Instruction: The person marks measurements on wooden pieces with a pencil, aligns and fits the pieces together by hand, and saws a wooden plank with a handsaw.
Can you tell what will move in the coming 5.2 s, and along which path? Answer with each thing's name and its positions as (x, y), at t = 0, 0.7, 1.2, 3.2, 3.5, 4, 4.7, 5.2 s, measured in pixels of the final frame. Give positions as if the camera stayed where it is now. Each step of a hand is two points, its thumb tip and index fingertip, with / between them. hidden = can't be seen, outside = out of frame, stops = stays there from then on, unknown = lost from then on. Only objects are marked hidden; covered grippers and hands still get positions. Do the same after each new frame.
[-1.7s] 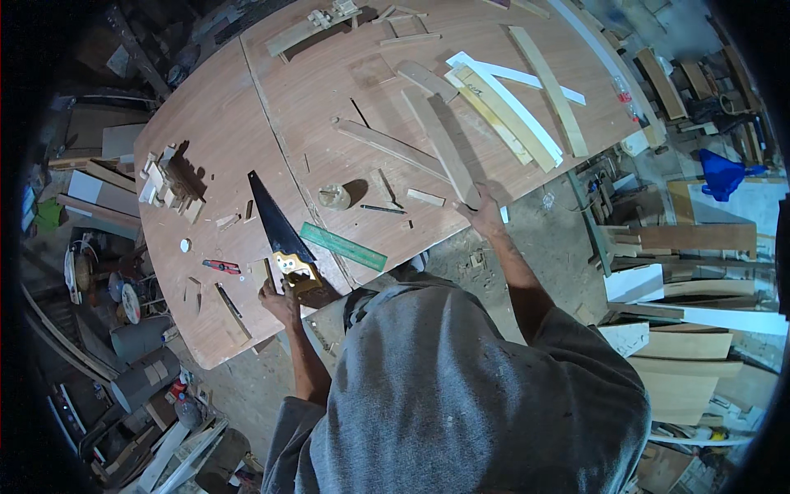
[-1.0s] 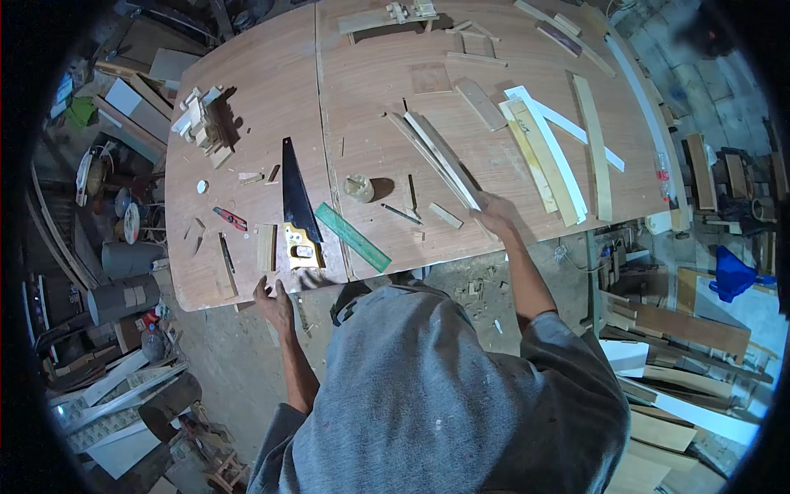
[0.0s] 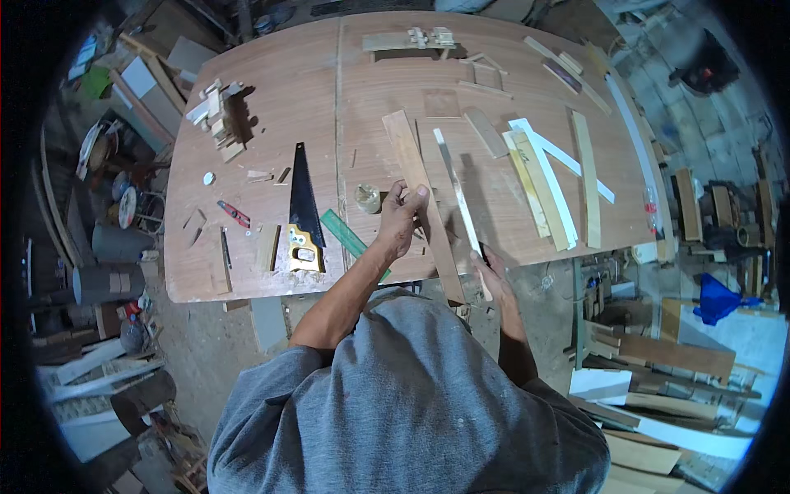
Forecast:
light brown wooden plank: (462, 210) (464, 188) (513, 207) (291, 251) (275, 251) (264, 256) (201, 263) (197, 304)
light brown wooden plank: (425, 207) (385, 230) (440, 236) (472, 183) stops
short flat wooden piece: (219, 261) (219, 261) (219, 261) (219, 253) (223, 249) (207, 244) (198, 246) (190, 247)
left hand: (424, 188)/(423, 186) (360, 199)/(364, 199) (430, 202)/(430, 199) (246, 256)/(232, 250) (239, 271)/(223, 260) (215, 266)/(204, 255) (183, 238)/(191, 238) (202, 286)/(193, 281)
right hand: (470, 258)/(473, 245) (473, 233)/(488, 211) (508, 276)/(527, 260) (318, 293)/(327, 269) (296, 292)/(302, 269) (286, 297)/(291, 275) (291, 268)/(299, 251) (317, 268)/(322, 248)

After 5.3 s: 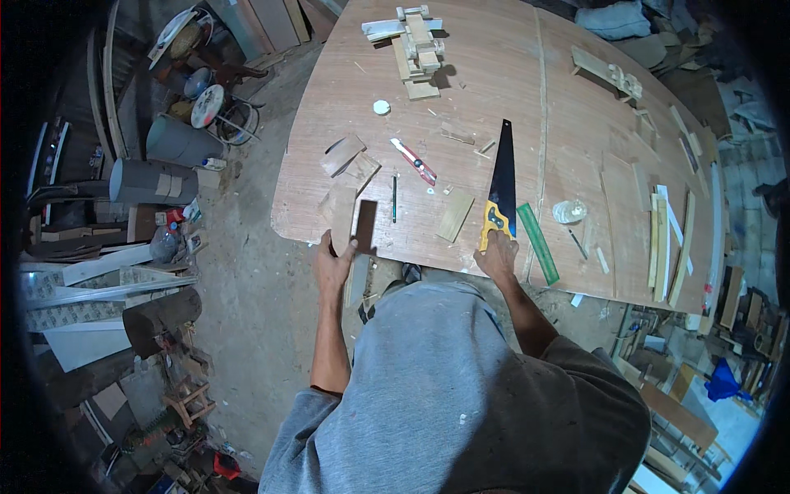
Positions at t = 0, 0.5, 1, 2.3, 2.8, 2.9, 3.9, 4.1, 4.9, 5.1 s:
handsaw with yellow handle: (502, 188) (501, 187) (489, 201) (428, 302) (533, 322) (574, 324) (622, 308) (630, 288) (630, 231) (630, 229)
light brown wooden plank: (336, 257) (356, 274) (321, 291) (330, 289) (405, 283) (424, 283) (450, 231) (451, 231) (459, 246) (470, 248)
left hand: (355, 242)/(336, 229) (378, 257)/(359, 239) (345, 274)/(329, 253) (348, 285)/(347, 264) (432, 283)/(429, 258) (458, 280)/(454, 255) (479, 222)/(475, 201) (479, 223)/(475, 201) (485, 235)/(479, 213) (494, 241)/(489, 220)
right hand: (479, 251)/(491, 234) (478, 248)/(489, 235) (489, 249)/(496, 251) (465, 344)/(453, 351) (548, 381)/(529, 379) (577, 384)/(560, 382) (612, 345)/(601, 346) (619, 322)/(610, 323) (624, 268)/(629, 265) (623, 268)/(629, 261)

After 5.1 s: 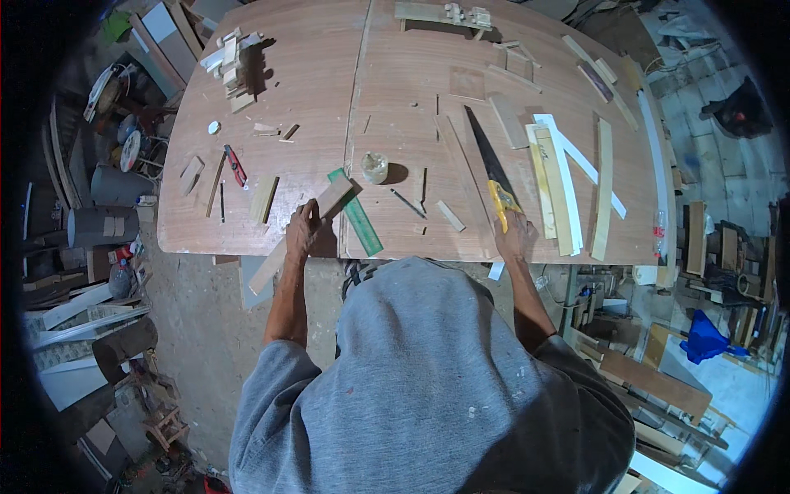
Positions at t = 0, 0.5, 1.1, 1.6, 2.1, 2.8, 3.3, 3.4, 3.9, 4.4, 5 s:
light brown wooden plank: (298, 233) (298, 245) (285, 234) (280, 224) (279, 224) (283, 229) (280, 229) (283, 228) (291, 219) (288, 183) (301, 168)
light brown wooden plank: (467, 183) (467, 183) (467, 183) (467, 183) (467, 183) (467, 183) (467, 183) (467, 183) (464, 182) (441, 156) (308, 174)
left hand: (323, 222)/(313, 202) (320, 227)/(314, 213) (305, 218)/(302, 201) (303, 217)/(302, 196) (306, 218)/(304, 196) (309, 221)/(305, 199) (299, 227)/(293, 205) (301, 223)/(294, 205) (300, 223)/(288, 203) (288, 158)/(282, 149) (291, 148)/(299, 133)
right hand: (496, 220)/(506, 210) (501, 223)/(506, 213) (488, 224)/(498, 213) (374, 247)/(378, 230) (376, 242)/(385, 226) (385, 241)/(394, 220) (420, 240)/(433, 223) (447, 236)/(461, 222) (467, 205)/(483, 193) (457, 216)/(471, 190) (352, 199)/(362, 178)

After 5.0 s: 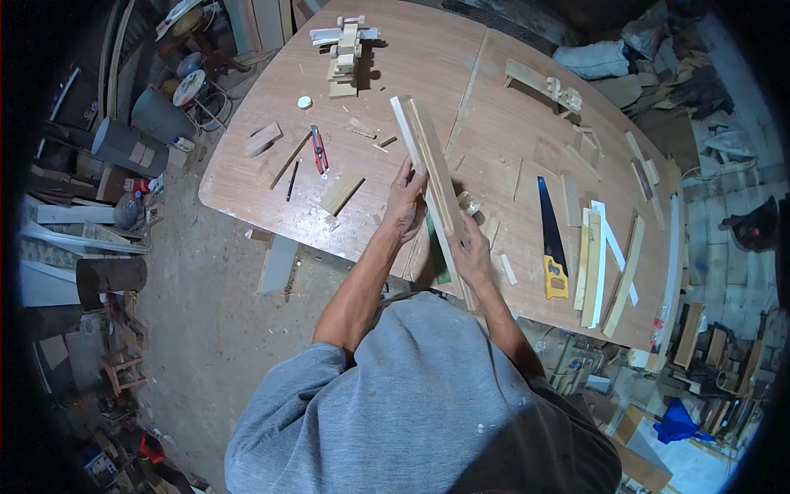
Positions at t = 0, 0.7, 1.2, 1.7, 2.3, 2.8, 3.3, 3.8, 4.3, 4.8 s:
light brown wooden plank: (420, 185) (389, 203) (394, 242) (388, 271) (455, 263) (509, 284) (532, 282) (547, 282) (535, 288) (532, 285)
light brown wooden plank: (442, 198) (405, 203) (396, 235) (391, 266) (472, 262) (576, 273) (567, 263) stops
pale plank with black scribble: (592, 268) (592, 268) (592, 268) (592, 268) (592, 268) (592, 268) (599, 256) (615, 260) (595, 282) (595, 282)
left hand: (421, 164)/(426, 152) (388, 193)/(404, 175) (367, 188)/(362, 178) (351, 219)/(372, 220) (426, 197)/(451, 206) (475, 219)/(493, 226) (505, 217)/(516, 223) (533, 205)/(538, 211) (516, 211)/(521, 219) (503, 214)/(510, 218)
right hand: (448, 231)/(458, 213) (423, 254)/(440, 227) (426, 274)/(438, 248) (417, 301)/(427, 276) (467, 312)/(481, 291) (563, 282)/(574, 272) (583, 263)/(597, 256) (606, 274)/(612, 263) (597, 276)/(609, 272) (618, 284)/(632, 273)

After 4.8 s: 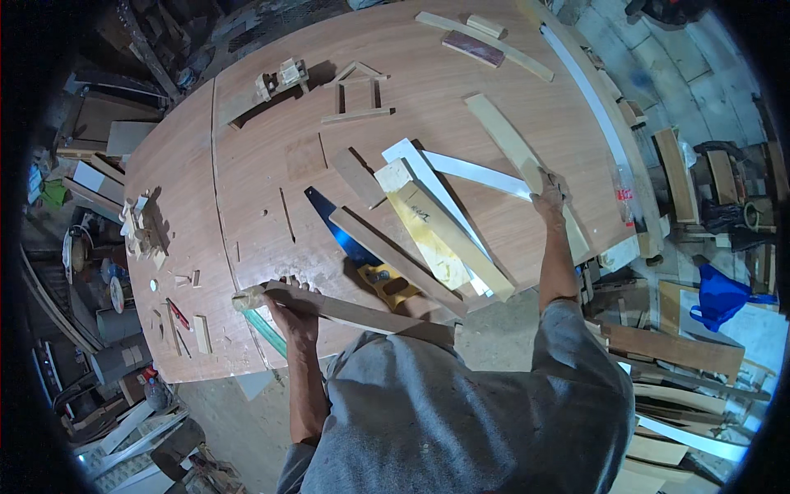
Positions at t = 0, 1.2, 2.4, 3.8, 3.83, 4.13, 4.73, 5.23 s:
light brown wooden plank: (358, 315) (351, 292) (291, 340) (279, 355) (278, 356) (278, 359) (280, 368) (320, 382)
long pale wooden plank: (533, 170) (494, 135) stops
white laminated strip: (488, 177) (541, 204) (325, 324) (296, 365) (296, 365) (314, 372) (331, 379) (358, 385)
left hand: (259, 294)/(283, 279) (276, 263)/(298, 244) (249, 313)/(268, 288) (248, 352)/(248, 330) (246, 352)/(248, 331) (237, 353)/(239, 330) (251, 374)/(241, 342) (289, 389)/(283, 359)
right hand: (529, 192)/(539, 166) (523, 203)/(529, 177) (358, 359)/(360, 321) (324, 374)/(313, 336) (326, 375)/(314, 337) (342, 380)/(327, 341) (364, 387)/(349, 347) (378, 389)/(365, 363)

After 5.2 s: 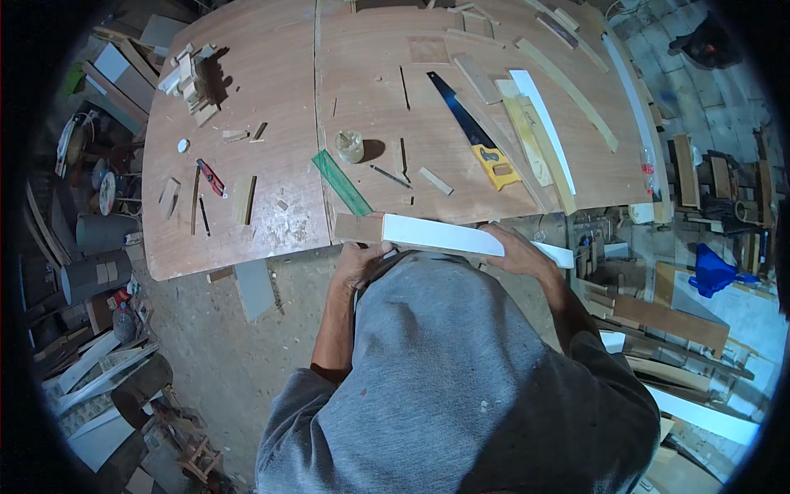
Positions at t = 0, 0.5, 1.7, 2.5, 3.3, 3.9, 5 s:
light brown wooden plank: (426, 246) (378, 240) (372, 224) (354, 214) (358, 217) (332, 224) (344, 226)
white laminated strip: (484, 242) (481, 239) (452, 149) stops
left hand: (393, 247)/(383, 216) (365, 224)/(364, 219) (298, 225)/(283, 220) (295, 198)/(291, 189) (302, 229)/(299, 211) (293, 237)/(292, 216) (287, 234)/(284, 211)
right hand: (488, 259)/(479, 229) (483, 251)/(478, 223) (430, 157)/(436, 140) (377, 230)/(377, 207) (383, 228)/(377, 207) (344, 207)/(355, 184) (425, 201)/(433, 190)

